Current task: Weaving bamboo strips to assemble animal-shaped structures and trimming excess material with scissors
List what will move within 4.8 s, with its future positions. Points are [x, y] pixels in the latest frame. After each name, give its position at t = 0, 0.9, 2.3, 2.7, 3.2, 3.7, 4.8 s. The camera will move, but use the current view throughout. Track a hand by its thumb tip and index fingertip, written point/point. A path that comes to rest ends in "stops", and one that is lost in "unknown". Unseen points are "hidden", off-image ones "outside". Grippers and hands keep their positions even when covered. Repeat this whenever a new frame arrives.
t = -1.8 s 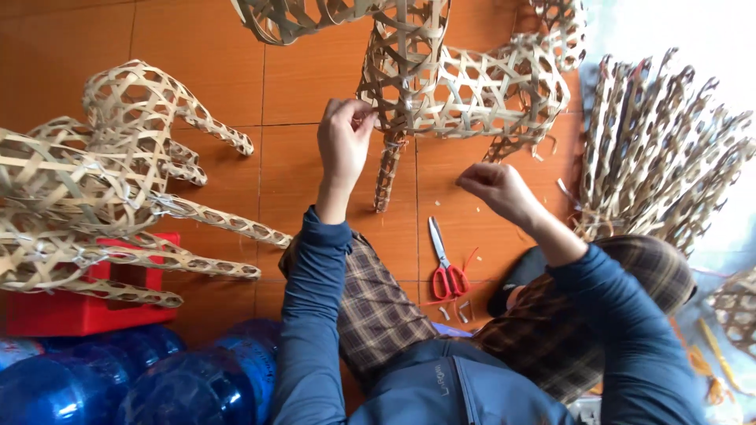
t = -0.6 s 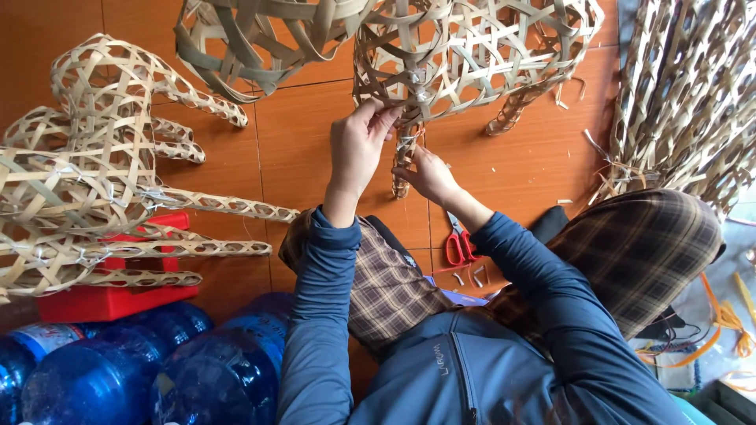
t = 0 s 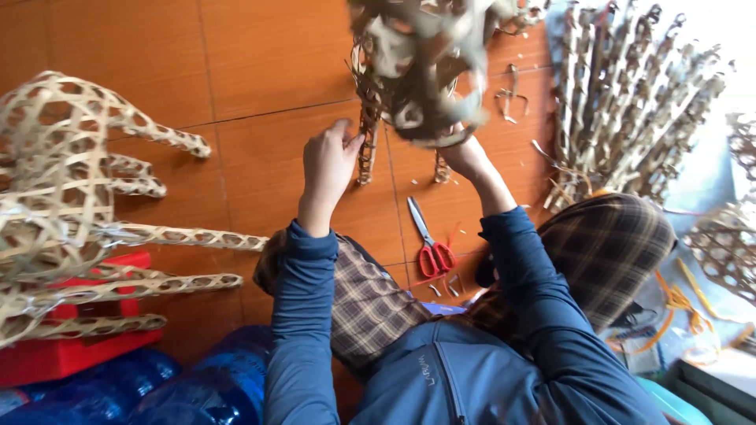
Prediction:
woven bamboo animal figure: [413, 59] [413, 71] [391, 61] [388, 73] [400, 93] [412, 95] [392, 78]
orange plastic tying string: hidden hidden [464, 162] [438, 160] hidden hidden [460, 107]
left hand: [361, 138]/[353, 127] [378, 127]/[375, 126] [356, 127]/[344, 129] [436, 155]/[437, 154] [421, 136]/[410, 106] [389, 128]/[399, 107] [401, 148]/[421, 132]
right hand: [453, 139]/[439, 130] [428, 147]/[436, 124] [457, 157]/[471, 165] [438, 167]/[445, 168] [466, 124]/[471, 127] [459, 111]/[460, 117] [465, 115]/[470, 106]

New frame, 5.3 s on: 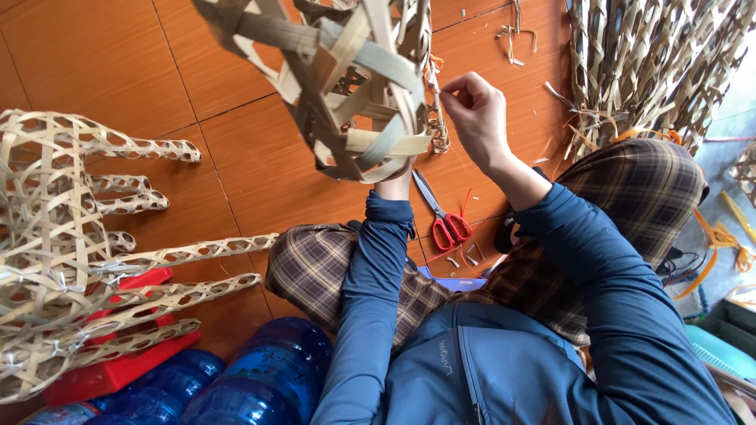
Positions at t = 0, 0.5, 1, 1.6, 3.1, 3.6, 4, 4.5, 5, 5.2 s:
woven bamboo animal figure: [366, 77] [384, 73] [386, 45] [387, 50] [395, 52] [400, 48] [399, 43] [400, 39] [394, 40] [394, 46]
left hand: [373, 130]/[391, 113] [342, 158]/[355, 145] [332, 165]/[337, 154] [414, 101]/[413, 96] [428, 103]/[421, 95] [425, 103]/[420, 94] [428, 102]/[421, 90] [433, 104]/[426, 84] [424, 101]/[418, 83] [379, 118]/[374, 101]
right hand: [443, 96]/[444, 98] [440, 93]/[445, 93] [445, 122]/[442, 118] [449, 105]/[453, 106] [439, 124]/[438, 137] [438, 118]/[433, 132] [442, 117]/[438, 130] [435, 113]/[438, 113] [430, 111]/[445, 90] [430, 113]/[442, 88]

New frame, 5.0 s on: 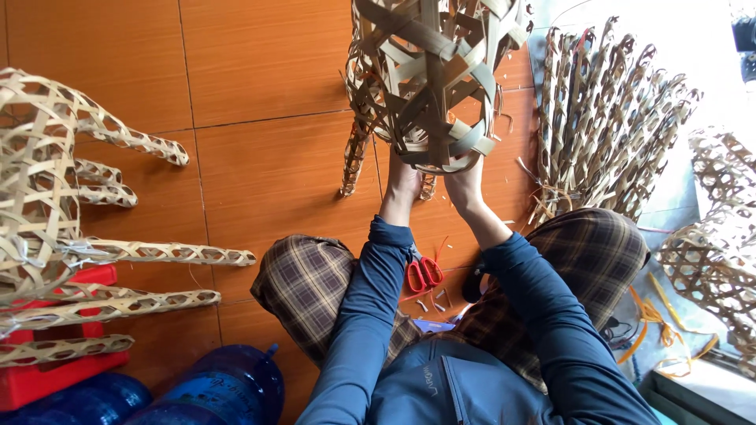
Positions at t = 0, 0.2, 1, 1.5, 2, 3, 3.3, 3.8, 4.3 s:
woven bamboo animal figure: [419, 77] [419, 81] [410, 83] [410, 80] [396, 64] [352, 53] stops
orange plastic tying string: hidden hidden hidden hidden hidden [401, 116] [404, 117] [398, 124] [413, 140]
left hand: [434, 132]/[430, 117] [393, 139]/[390, 125] [345, 180]/[343, 170] [418, 132]/[417, 126] [411, 141]/[409, 140] [398, 127]/[406, 112] [401, 134]/[405, 122] [384, 135]/[378, 132] [409, 147]/[402, 150]
right hand: [435, 144]/[450, 128] [435, 146]/[448, 126] [439, 141]/[442, 130] [438, 143]/[445, 127] [445, 143]/[473, 114] [398, 129]/[402, 132] [395, 130]/[396, 130] [399, 140]/[394, 137] [412, 157]/[413, 162]

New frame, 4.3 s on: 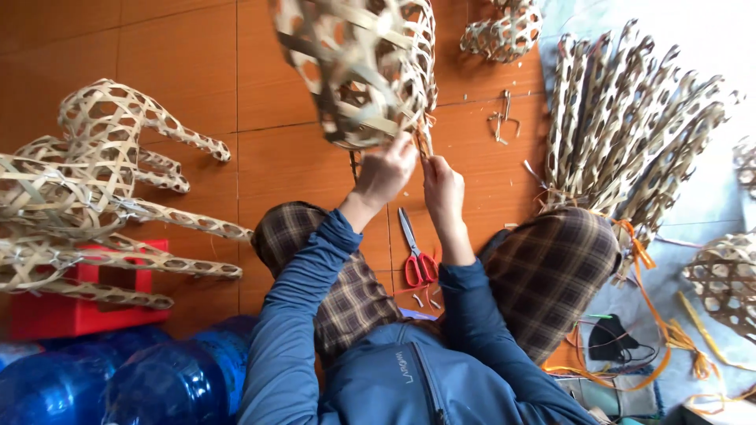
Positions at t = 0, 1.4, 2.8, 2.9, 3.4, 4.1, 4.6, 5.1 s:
woven bamboo animal figure: [372, 71] [410, 32] [399, 59] [401, 61] [406, 62] [430, 42] [422, 49] [405, 57]
orange plastic tying string: [423, 142] [439, 129] [421, 120] [422, 124] [409, 124] [416, 115] [393, 119] [425, 117]
left hand: [415, 146]/[409, 149] [429, 119]/[425, 114] [413, 137]/[416, 141] [415, 139]/[416, 141] [406, 129]/[407, 130] [411, 118]/[411, 125] [410, 116]/[404, 124] [422, 120]/[417, 118]
right hand: [425, 159]/[426, 164] [424, 118]/[427, 119] [436, 121]/[439, 124] [441, 124]/[442, 126] [437, 123]/[438, 130] [432, 124]/[434, 135] [427, 118]/[429, 130] [426, 119]/[436, 124]

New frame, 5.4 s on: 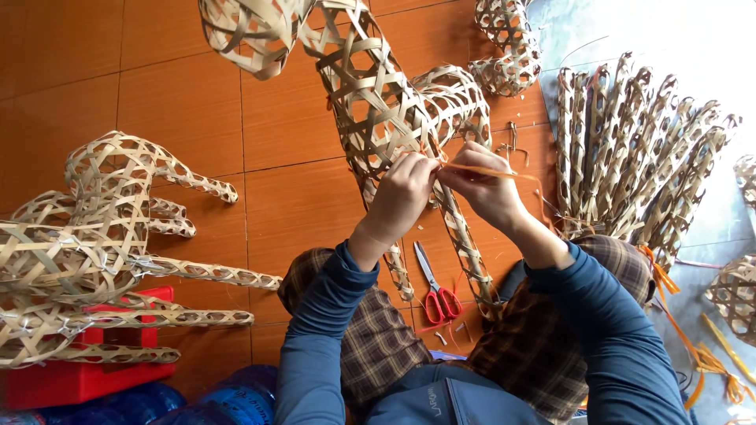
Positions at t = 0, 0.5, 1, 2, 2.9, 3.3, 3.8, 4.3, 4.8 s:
woven bamboo animal figure: [396, 112] [404, 105] [424, 109] [437, 107] [447, 106] [512, 95] [439, 72] [420, 139] [423, 155]
orange plastic tying string: [461, 168] [433, 154] [448, 154] [432, 166] [446, 158] [497, 128] [490, 130] hidden hidden
left hand: [436, 167]/[438, 162] [438, 168]/[438, 172] [449, 171]/[449, 167] [423, 172]/[434, 142] [417, 184]/[428, 170] [423, 170]/[396, 129] [403, 160]/[390, 150] [386, 197]/[375, 172] [379, 183]/[377, 168]
right hand: [436, 174]/[447, 177] [446, 165]/[439, 162] [451, 162]/[441, 161] [438, 172]/[432, 168] [471, 152]/[468, 136] [489, 138]/[488, 131] [492, 144]/[510, 123] [462, 203]/[458, 186] [463, 188]/[466, 192]

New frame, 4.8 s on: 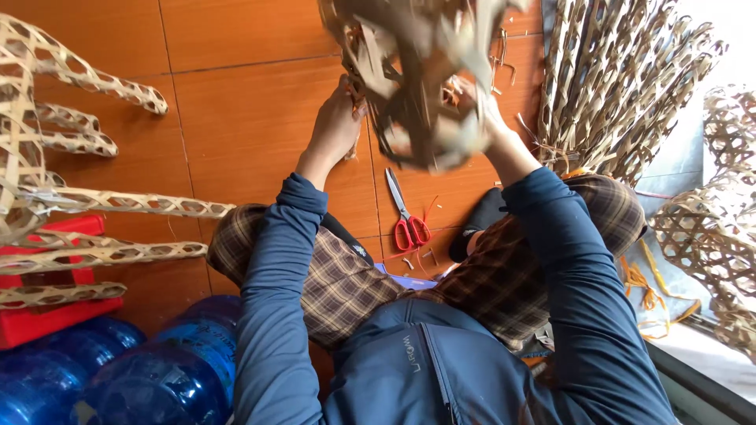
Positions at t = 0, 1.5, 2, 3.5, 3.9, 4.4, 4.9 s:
woven bamboo animal figure: [413, 71] [410, 8] outside outside outside outside outside
red-handled scissors: [404, 217] [405, 216] [437, 217] [548, 111] [526, 104] [493, 131] [409, 249]
orange plastic tying string: hidden [484, 99] [459, 111] [439, 104] [433, 111] [387, 149] [339, 186]
left hand: [362, 105]/[359, 84] [429, 105]/[436, 107] [446, 85]/[436, 97] [440, 99]/[444, 89] [435, 100]/[441, 91] [448, 134]/[446, 134] [372, 110]/[372, 94]
right hand: [453, 115]/[457, 120] [407, 228]/[408, 217] [443, 238]/[451, 232] [522, 142]/[535, 130] [501, 140]/[514, 119] [470, 141]/[480, 134] [451, 153]/[450, 152]

